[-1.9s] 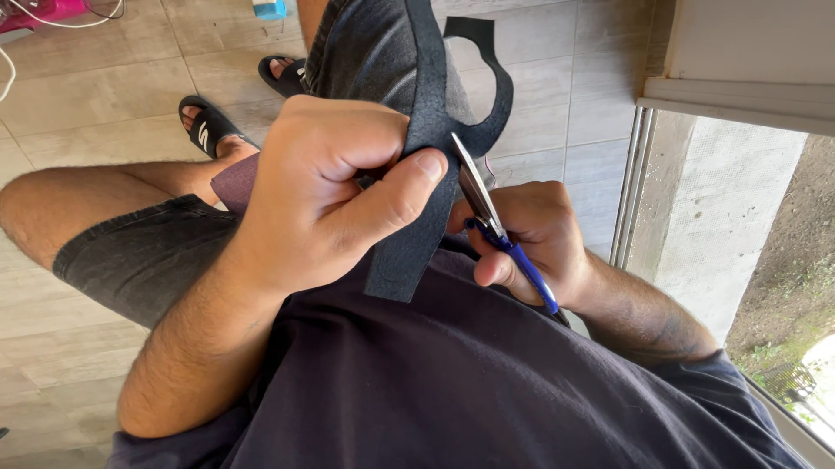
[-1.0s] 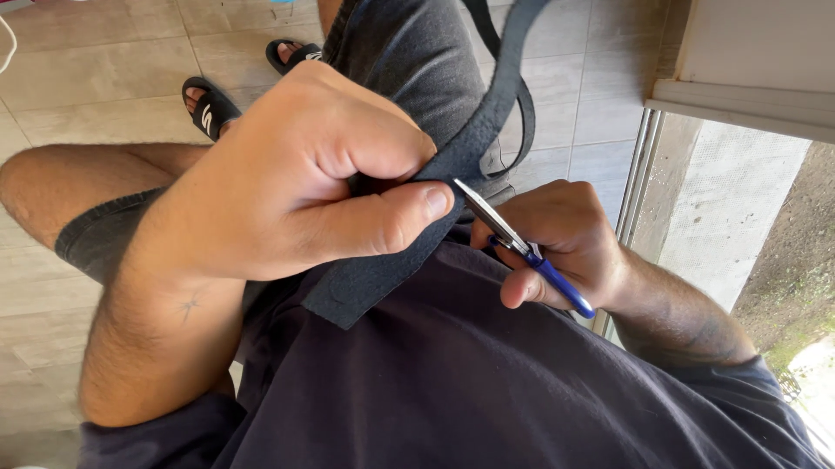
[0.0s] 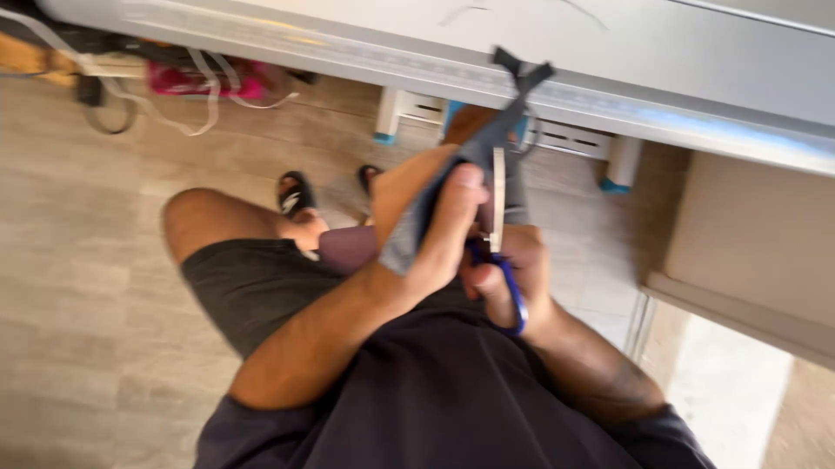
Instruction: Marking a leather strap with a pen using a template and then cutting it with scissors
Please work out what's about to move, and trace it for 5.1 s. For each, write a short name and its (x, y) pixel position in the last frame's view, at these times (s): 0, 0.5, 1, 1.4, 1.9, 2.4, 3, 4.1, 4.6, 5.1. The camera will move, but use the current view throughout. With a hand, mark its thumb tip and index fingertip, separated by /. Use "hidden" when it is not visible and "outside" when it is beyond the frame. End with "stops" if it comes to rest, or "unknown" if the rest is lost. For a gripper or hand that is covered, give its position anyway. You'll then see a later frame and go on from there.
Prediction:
black leather strap: (463, 156) (471, 146) (465, 162) (461, 171) (455, 178) (441, 191) (427, 206) (426, 170) (409, 169) (404, 182)
blue-handled scissors: (493, 245) (491, 239) (491, 241) (490, 249) (491, 256) (493, 264) (504, 273) (492, 272) (480, 267) (476, 269)
left hand: (465, 171)/(482, 195) (463, 161)/(469, 196) (466, 173)/(459, 212) (464, 181)/(453, 223) (458, 186)/(432, 225) (453, 190)/(416, 227) (456, 211)/(400, 231) (461, 207)/(452, 232) (438, 192)/(418, 243) (442, 202)/(420, 246)
right hand: (473, 273)/(472, 291) (501, 284)/(475, 284) (493, 281)/(473, 278) (484, 279)/(472, 283) (485, 283)/(473, 281) (483, 292)/(458, 265) (493, 303)/(475, 276) (485, 298)/(459, 283) (481, 302)/(444, 275) (464, 298)/(470, 297)

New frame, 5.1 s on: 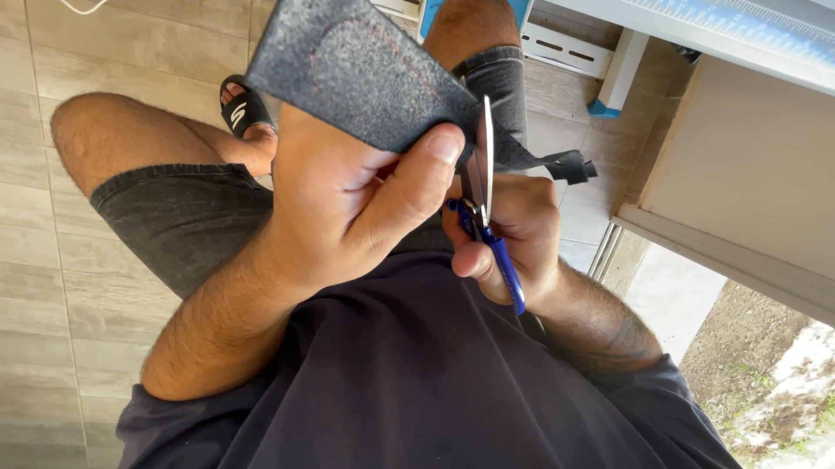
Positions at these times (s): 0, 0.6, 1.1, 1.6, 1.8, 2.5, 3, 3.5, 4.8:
black leather strap: (389, 91) (388, 91) (398, 91) (395, 77) (407, 84) (418, 99) (420, 105) (432, 113) (439, 135)
blue-handled scissors: (480, 221) (484, 235) (483, 239) (481, 239) (478, 233) (479, 235) (481, 235) (478, 233) (473, 233)
left hand: (451, 128)/(409, 193) (436, 153)/(422, 222) (441, 154)/(424, 221) (414, 113)/(340, 179) (418, 120)/(353, 177) (427, 135)/(365, 185) (433, 137)/(375, 189) (428, 118)/(363, 181) (432, 140)/(369, 187)
right hand: (470, 267)/(466, 252) (474, 279)/(437, 227) (468, 279)/(441, 234) (470, 278)/(438, 235) (476, 278)/(433, 232) (466, 274)/(463, 255) (460, 270)/(460, 255) (476, 283)/(472, 270) (450, 271)/(472, 251)

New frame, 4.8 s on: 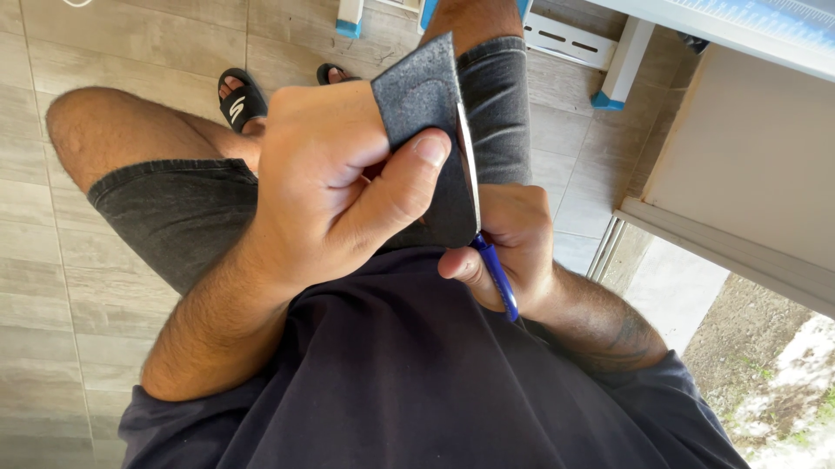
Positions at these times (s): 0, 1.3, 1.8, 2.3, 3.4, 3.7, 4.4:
black leather strap: (441, 130) (441, 167) (442, 174) (442, 167) (423, 211) (410, 214) (388, 232)
left hand: (434, 135)/(369, 184) (429, 112)/(369, 178) (435, 115)/(371, 177) (421, 109)/(371, 179) (435, 147)/(364, 186) (434, 145)/(356, 183) (439, 165)/(338, 180)
right hand: (453, 270)/(475, 248) (449, 269)/(466, 245) (449, 247)/(467, 251) (448, 253)/(467, 246) (455, 263)/(464, 242) (456, 259)/(443, 231) (458, 270)/(447, 235)

